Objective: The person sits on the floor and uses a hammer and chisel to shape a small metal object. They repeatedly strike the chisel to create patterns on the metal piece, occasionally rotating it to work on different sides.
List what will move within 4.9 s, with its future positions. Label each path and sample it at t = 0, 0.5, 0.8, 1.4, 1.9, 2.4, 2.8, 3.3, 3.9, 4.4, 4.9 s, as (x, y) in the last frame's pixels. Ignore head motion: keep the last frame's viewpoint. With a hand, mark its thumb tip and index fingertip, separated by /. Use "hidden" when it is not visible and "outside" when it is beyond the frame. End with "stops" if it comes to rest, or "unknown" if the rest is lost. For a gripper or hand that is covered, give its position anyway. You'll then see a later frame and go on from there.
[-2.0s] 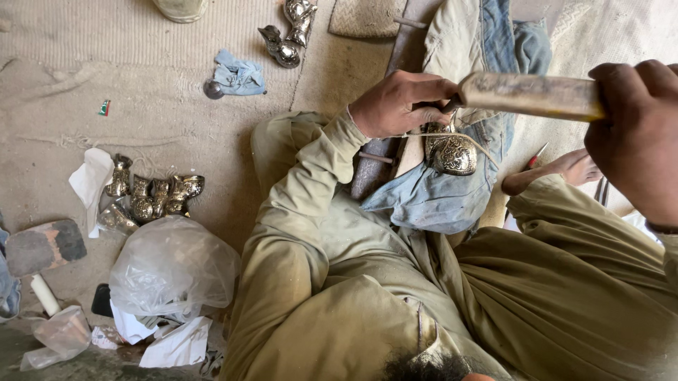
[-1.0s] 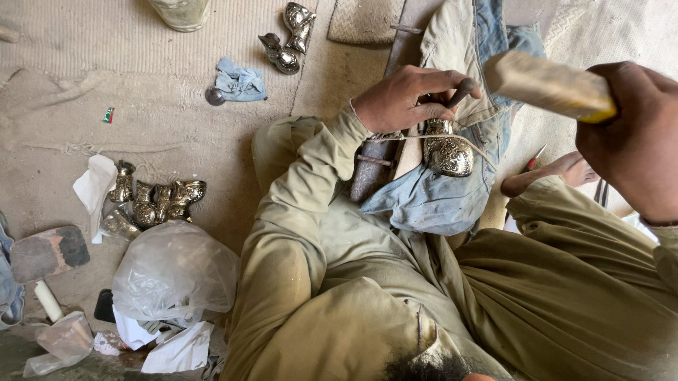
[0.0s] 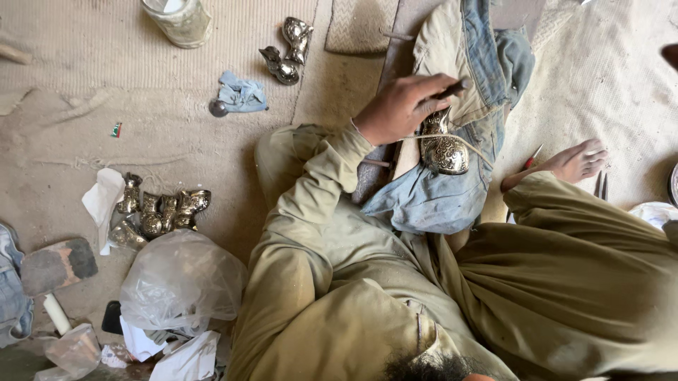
wooden mallet stick with yellow handle: hidden hidden hidden (513, 175) (468, 180) (492, 170) (479, 167) (454, 188) (484, 184) (514, 157) (545, 132)
dark steel chisel: (449, 92) (469, 103) (474, 104) (458, 124) (488, 119) (436, 110) (440, 139) (439, 130) (437, 119) (452, 130) (447, 139)
engraved metal cat figurine: (443, 146) (443, 146) (443, 146) (443, 146) (440, 165) (432, 163) (433, 171) (437, 156) (428, 173) stops
left hand: (449, 106)/(461, 85) (450, 112)/(461, 98) (457, 115)/(467, 96) (445, 120)/(444, 116) (472, 115)/(482, 103) (437, 125)/(431, 121) (435, 150)/(434, 136) (413, 170)/(422, 156) (440, 140)/(442, 122) (443, 153)/(459, 119) (439, 158)/(455, 127)
right hand: (593, 111)/(611, 101) (592, 175)/(615, 168) (598, 203)/(623, 199) (474, 185)/(480, 180) (436, 192)/(457, 188) (463, 183)/(471, 172) (458, 177)/(476, 158) (454, 194)/(461, 162) (454, 193)/(473, 175) (509, 178)/(520, 144) (531, 146)/(554, 105)

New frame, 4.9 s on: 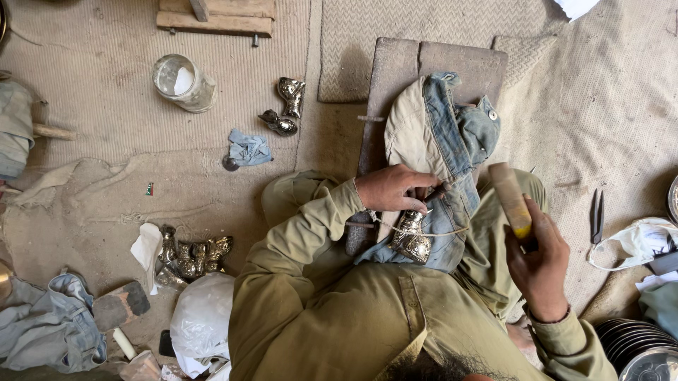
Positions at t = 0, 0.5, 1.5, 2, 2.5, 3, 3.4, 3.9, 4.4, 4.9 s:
wooden mallet stick with yellow handle: (516, 212) (503, 211) (502, 211) (497, 213) (507, 210) (494, 215) (438, 201) (426, 195) (450, 181) (462, 196)
dark steel chisel: (434, 195) (433, 195) (434, 198) (432, 200) (439, 192) (440, 195) (386, 228) (394, 239) (388, 202) (381, 206)
engraved metal cat figurine: (410, 237) (410, 237) (410, 237) (410, 237) (410, 237) (410, 237) (409, 234) (414, 240) (417, 210) (413, 214)
left hand: (426, 215)/(442, 182) (424, 215)/(442, 187) (423, 217)/(443, 191) (422, 216)/(443, 190) (424, 213)/(445, 185) (427, 214)/(446, 191) (406, 244)/(398, 212) (409, 264)/(397, 230) (404, 227)/(399, 201) (396, 211)/(391, 200)
right hand: (504, 222)/(524, 187) (508, 223)/(513, 192) (503, 223)/(514, 193) (509, 222)/(503, 191) (498, 222)/(514, 189) (505, 230)/(505, 203) (428, 226)/(438, 207) (418, 227)/(419, 199) (426, 209)/(444, 187) (428, 211)/(455, 191)

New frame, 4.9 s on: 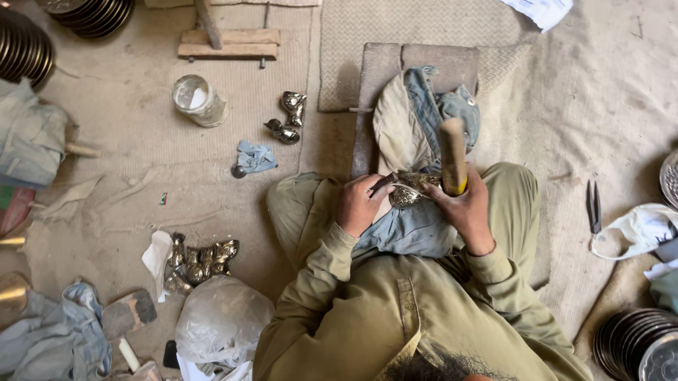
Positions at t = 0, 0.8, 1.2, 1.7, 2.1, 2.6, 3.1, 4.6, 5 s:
wooden mallet stick with yellow handle: (453, 167) (505, 200) (526, 191) (544, 178) (540, 173) (544, 168) (553, 168) (542, 191) (543, 188)
dark steel chisel: (381, 184) (440, 160) (457, 151) (463, 155) (463, 154) (463, 154) (464, 154) (464, 164) (464, 163)
left hand: (395, 188)/(390, 178) (446, 175)/(447, 157) (454, 175)/(470, 143) (456, 177)/(470, 144) stops
right hand: (424, 182)/(447, 163) (489, 226)/(504, 198) (518, 217)/(536, 184) (540, 192)/(564, 160) (553, 187)/(549, 154) (550, 188)/(553, 157) (542, 189)/(561, 155) (530, 204)/(559, 171) (548, 202)/(556, 173)

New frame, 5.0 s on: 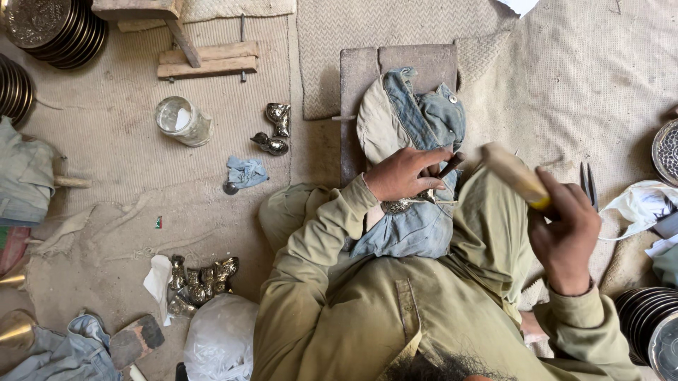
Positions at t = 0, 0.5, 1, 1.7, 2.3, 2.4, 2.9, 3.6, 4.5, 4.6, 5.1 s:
wooden mallet stick with yellow handle: (529, 188) (541, 184) (523, 185) (533, 185) (551, 201) (537, 190) (519, 198) (513, 196) (520, 198) (519, 198) (512, 196)
left hand: (441, 187)/(452, 149) (443, 188)/(453, 153) (444, 189)/(454, 155) (443, 191)/(457, 160) (441, 194)/(454, 163) (441, 195)/(453, 165) (439, 193)/(445, 168) (440, 194)/(447, 171) (441, 191)/(449, 163) stops
right hand: (536, 202)/(540, 172) (530, 199)/(548, 174) (538, 203)/(538, 169) (540, 204)/(547, 171) (531, 198)/(547, 184) (540, 200)/(546, 175) (512, 207)/(525, 192) (528, 205)/(531, 187) (523, 206)/(527, 183) stops

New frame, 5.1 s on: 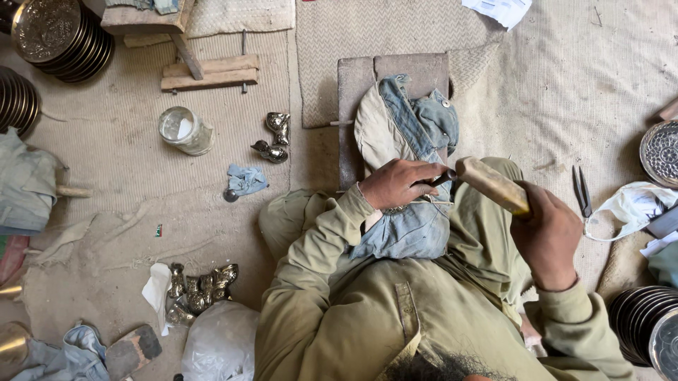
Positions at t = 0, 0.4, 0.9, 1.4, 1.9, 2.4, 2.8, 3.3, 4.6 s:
wooden mallet stick with yellow handle: (506, 195) (528, 200) (511, 198) (528, 198) (508, 223) (525, 244) (505, 242) (507, 198) (515, 244)
dark steel chisel: (442, 178) (442, 180) (441, 182) (370, 176) (372, 204) (368, 202) (408, 171) (410, 166) (416, 191)
left hand: (436, 193)/(448, 167) (436, 193)/(447, 168) (436, 196)/(445, 172) (386, 186)/(380, 173) (382, 212)/(376, 196) (382, 213)/(376, 197) (425, 185)/(416, 168) (426, 185)/(418, 164) (432, 201)/(426, 183)
right hand: (517, 205)/(519, 183) (524, 202)/(529, 187) (523, 214)/(526, 195) (502, 208)/(512, 207) (488, 233)/(499, 227) (496, 251)/(501, 243) (486, 256)/(501, 234) (532, 201)/(495, 179) (544, 247)/(505, 227)

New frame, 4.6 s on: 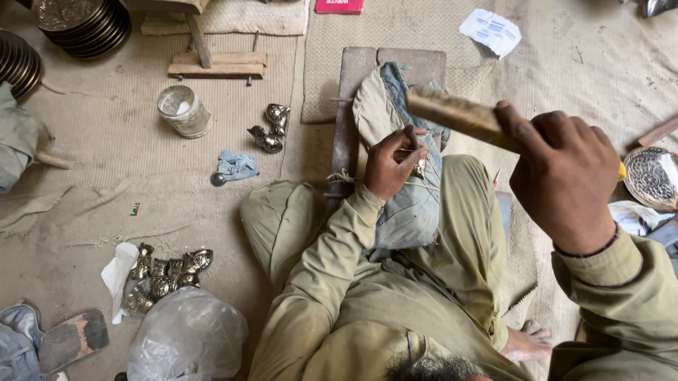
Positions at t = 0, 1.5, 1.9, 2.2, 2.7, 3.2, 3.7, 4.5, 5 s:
wooden mallet stick with yellow handle: (509, 131) (507, 150) (512, 156) (510, 144) (515, 160) (505, 168) (504, 172) (507, 177) (506, 183)
dark steel chisel: (412, 140) (417, 148) (416, 147) (420, 144) (420, 148) (419, 152) (417, 156) hidden hidden
left hand: (427, 149)/(421, 131) (429, 151)/(418, 146) (427, 155)/(421, 142) (428, 153)/(425, 134) (429, 155)/(423, 143) (428, 157)/(421, 143) (428, 164)/(425, 149) (424, 166)/(424, 153) (418, 168)/(424, 152)
right hand: (534, 132)/(498, 109) (522, 149)/(495, 120) (530, 164)/(505, 129) (531, 151)/(513, 122) (532, 169)/(503, 138) (524, 170)/(502, 145) (528, 177)/(508, 149) (526, 186)/(503, 161) (526, 184)/(502, 164)

